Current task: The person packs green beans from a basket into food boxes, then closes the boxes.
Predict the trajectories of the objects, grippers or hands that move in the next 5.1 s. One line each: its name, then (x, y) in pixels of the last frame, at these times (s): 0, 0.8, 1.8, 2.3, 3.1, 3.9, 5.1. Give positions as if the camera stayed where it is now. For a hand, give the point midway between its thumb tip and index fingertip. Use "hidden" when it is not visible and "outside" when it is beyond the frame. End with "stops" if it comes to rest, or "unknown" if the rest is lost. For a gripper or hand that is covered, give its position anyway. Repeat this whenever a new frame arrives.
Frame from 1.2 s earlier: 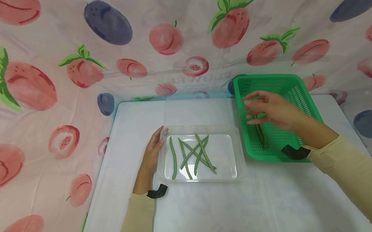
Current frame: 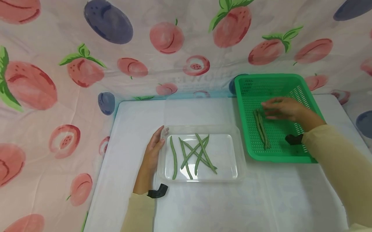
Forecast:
green bean: (263, 128) (263, 128) (265, 129) (265, 130) (264, 127) (263, 125) (242, 133)
right hand: (263, 105) (258, 111) (259, 114) (260, 116) (263, 110) (260, 107) (236, 112)

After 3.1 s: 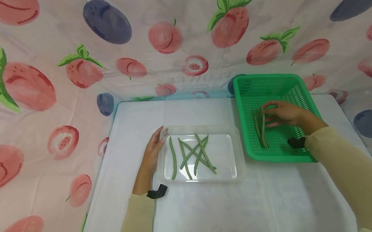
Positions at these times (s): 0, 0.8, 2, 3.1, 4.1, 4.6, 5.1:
green bean: (263, 126) (262, 125) (241, 133) (220, 146) (222, 155) stops
right hand: (261, 110) (259, 107) (235, 112) (215, 123) (216, 123) (233, 109) (255, 96)

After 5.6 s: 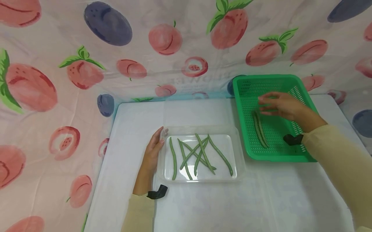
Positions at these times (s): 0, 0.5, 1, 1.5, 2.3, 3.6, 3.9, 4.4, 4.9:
green bean: (260, 130) (260, 130) (260, 130) (260, 129) (259, 127) (256, 122) (253, 120) (243, 128) (235, 141)
right hand: (260, 99) (257, 108) (257, 111) (254, 117) (256, 117) (254, 108) (250, 108) (241, 117) (231, 125)

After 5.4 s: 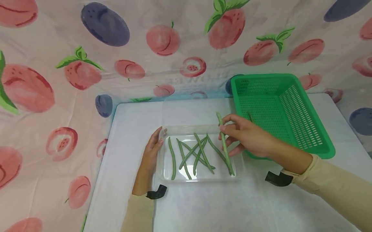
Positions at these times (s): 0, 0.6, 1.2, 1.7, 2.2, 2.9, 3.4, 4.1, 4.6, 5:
green bean: (224, 144) (219, 145) (206, 159) stops
right hand: (221, 127) (216, 128) (216, 128) (229, 114) (248, 100) (254, 105) (251, 112) (249, 119) (251, 114) (250, 108)

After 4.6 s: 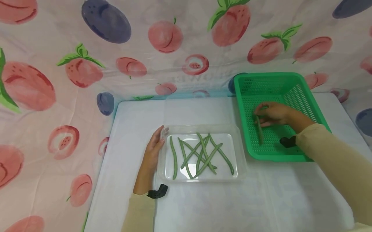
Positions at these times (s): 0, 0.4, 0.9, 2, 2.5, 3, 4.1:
green bean: (260, 128) (258, 125) (255, 123) (233, 136) (230, 138) (229, 139) (206, 153)
right hand: (254, 113) (253, 107) (250, 105) (227, 118) (225, 121) (223, 123) (226, 119)

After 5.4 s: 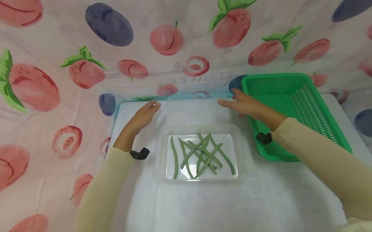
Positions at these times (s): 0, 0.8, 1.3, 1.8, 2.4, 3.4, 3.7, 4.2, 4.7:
translucent plastic lid: (199, 110) (199, 110) (198, 108) (196, 101) (195, 106) (200, 121) (201, 128) (199, 136) (200, 147)
left hand: (160, 102) (171, 109) (174, 108) (167, 98) (155, 97) (164, 124) (168, 128) (173, 142) (174, 156)
right hand: (226, 94) (216, 99) (216, 98) (225, 85) (233, 90) (234, 110) (232, 115) (225, 131) (221, 155)

